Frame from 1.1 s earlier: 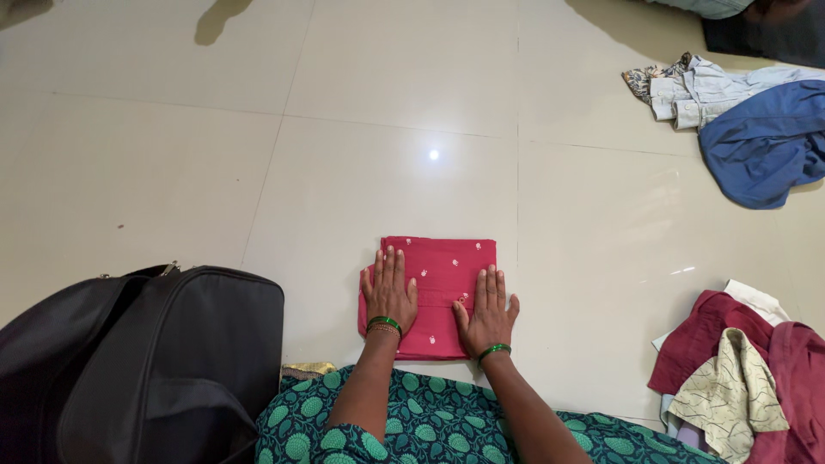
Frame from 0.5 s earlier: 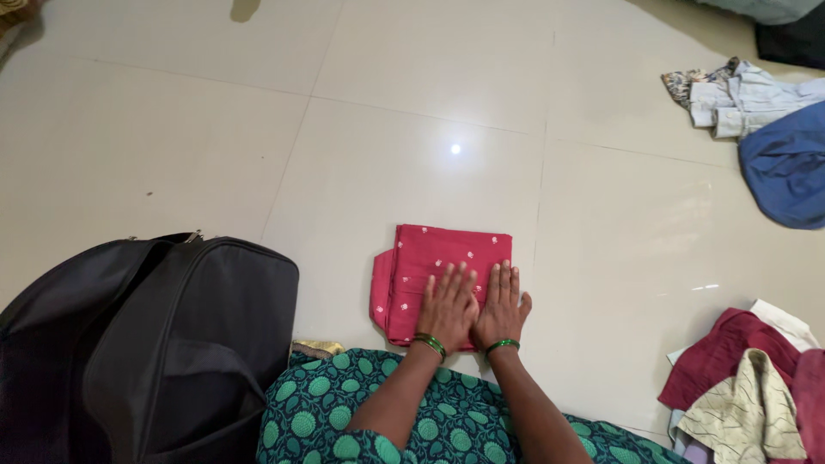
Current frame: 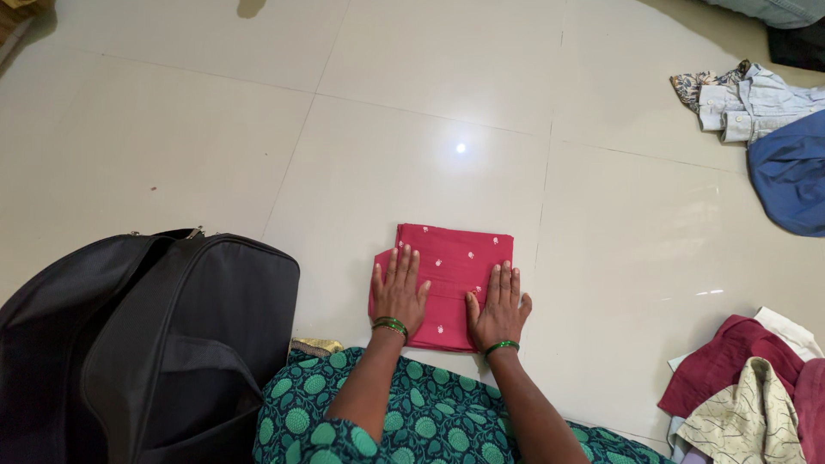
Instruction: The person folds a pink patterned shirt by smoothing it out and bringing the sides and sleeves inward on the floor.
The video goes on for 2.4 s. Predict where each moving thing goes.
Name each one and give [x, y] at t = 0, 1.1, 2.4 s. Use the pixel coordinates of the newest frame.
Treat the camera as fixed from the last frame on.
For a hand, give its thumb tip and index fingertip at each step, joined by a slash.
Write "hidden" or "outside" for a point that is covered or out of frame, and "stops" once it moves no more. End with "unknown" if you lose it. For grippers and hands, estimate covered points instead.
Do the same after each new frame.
left hand: [428, 282]/[415, 251] [421, 259]/[409, 230] [425, 258]/[412, 230]
right hand: [471, 294]/[500, 267] [474, 274]/[493, 249] [463, 305]/[492, 270]

